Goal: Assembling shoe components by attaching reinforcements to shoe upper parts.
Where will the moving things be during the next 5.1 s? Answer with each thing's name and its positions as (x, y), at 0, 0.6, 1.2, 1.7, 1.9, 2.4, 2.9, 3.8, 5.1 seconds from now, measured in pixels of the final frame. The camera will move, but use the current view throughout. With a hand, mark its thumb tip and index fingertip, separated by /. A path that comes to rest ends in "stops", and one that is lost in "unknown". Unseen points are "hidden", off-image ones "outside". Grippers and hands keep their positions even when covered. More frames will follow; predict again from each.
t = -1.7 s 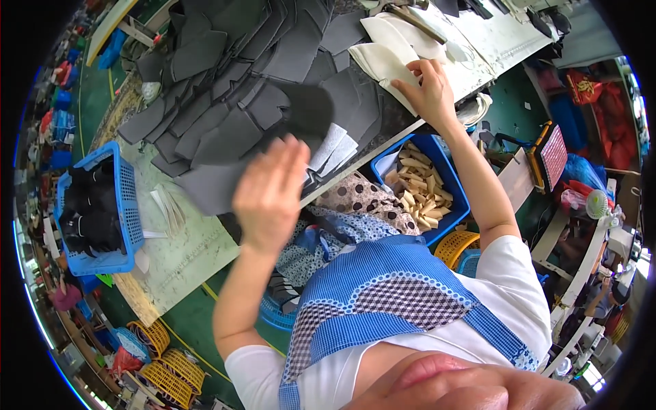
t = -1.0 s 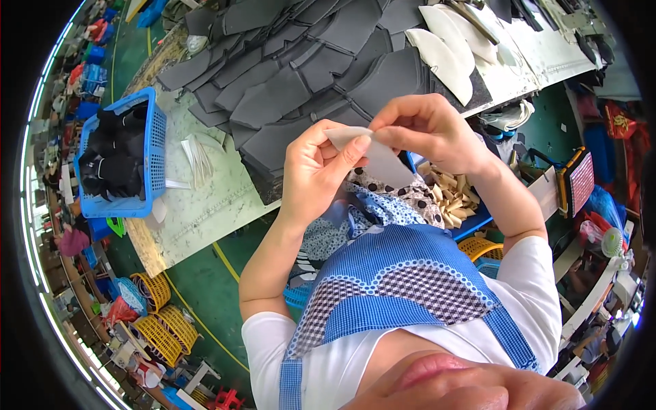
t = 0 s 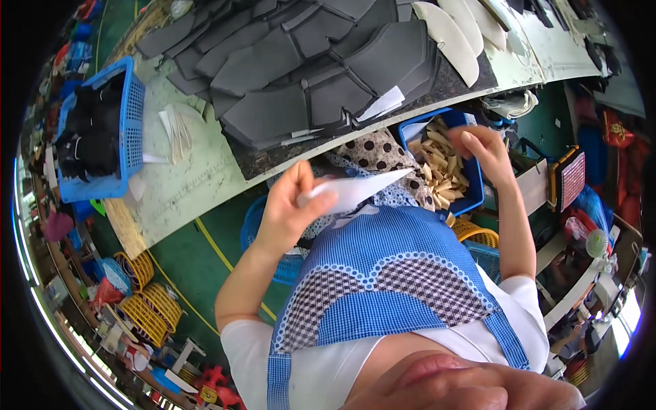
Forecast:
white adhesive reinforcement piece: (354, 191) (341, 98) (337, 98) hidden hidden hidden hidden hidden hidden
white adhesive reinforcement piece: (450, 41) (450, 41) (435, 26) (458, 18) (483, 17) (379, 156) (381, 164) (366, 210) (353, 92)
dark gray shoe upper piece: (297, 41) (297, 41) (301, 19) (340, 87) (344, 79) stops
tan backing paper: hidden hidden hidden hidden hidden hidden (406, 163) (478, 148) hidden
left hand: (336, 192)/(305, 191) (307, 111)/(289, 112) (320, 53)/(319, 21) (352, 133)/(357, 104) (367, 129)/(350, 77) (379, 133)/(368, 96) (366, 191)/(367, 193) (343, 227)/(321, 228) (349, 113)/(327, 74)
right hand: (462, 151)/(459, 149) (366, 87)/(394, 79) (432, 50)/(443, 52) (465, 43)/(472, 47) (485, 51)/(483, 53) (396, 143)/(393, 142) (427, 116)/(429, 136) (481, 135)/(478, 134) (384, 89)/(424, 86)

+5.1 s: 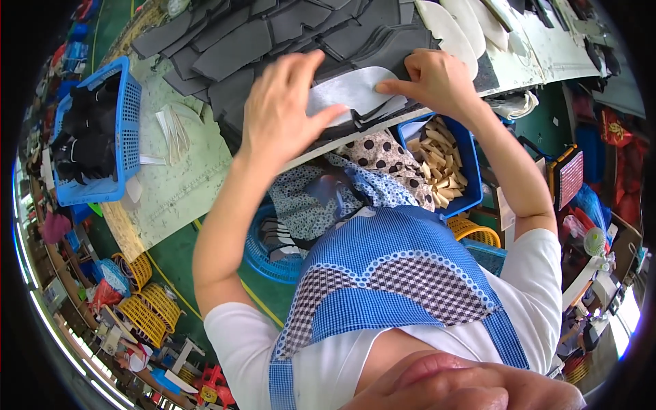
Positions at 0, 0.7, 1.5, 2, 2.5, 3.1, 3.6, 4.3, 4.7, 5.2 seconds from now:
white adhesive reinforcement piece: (351, 91) (405, 168) (266, 263) hidden hidden hidden hidden hidden hidden hidden
white adhesive reinforcement piece: (450, 36) (450, 36) (450, 36) (450, 36) (447, 22) (513, 20) (373, 122) (392, 168) (347, 221) (322, 128)
stack of reinforced gray shoe uppers: (346, 94) (387, 163) (267, 265) (264, 262) hidden hidden hidden hidden hidden hidden
dark gray shoe upper piece: hidden (322, 81) (322, 81) (322, 81) (325, 100) (316, 116) (309, 122) stops
tan backing paper: hidden hidden hidden hidden hidden hidden hidden (408, 124) (440, 148) hidden
left hand: (347, 114)/(325, 74) (349, 117)/(334, 85) (261, 267)/(258, 259) (228, 191)/(207, 187) (344, 128)/(341, 89) (345, 139)/(326, 92) (364, 107)/(358, 103) (358, 197)/(362, 207) (322, 222)/(287, 221) (291, 138)/(273, 141)
right hand: (382, 89)/(422, 85) (418, 160)/(396, 139) (328, 120)/(326, 123) (358, 158)/(361, 163) (462, 45)/(479, 42) (511, 59)/(505, 57) (388, 102)/(379, 103) (443, 110)/(437, 121) (465, 169)/(448, 160) (355, 119)/(377, 100)

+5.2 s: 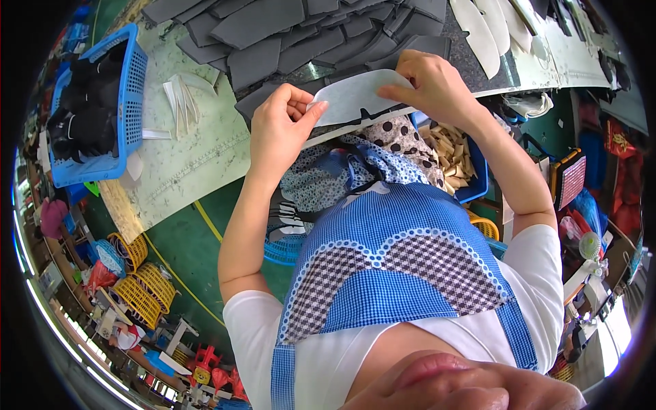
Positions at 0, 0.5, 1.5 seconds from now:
left hand: (330, 101)/(312, 103) (406, 55)/(391, 27) unknown
right hand: (386, 94)/(405, 82) (383, 96)/(417, 89) (392, 90)/(414, 88)

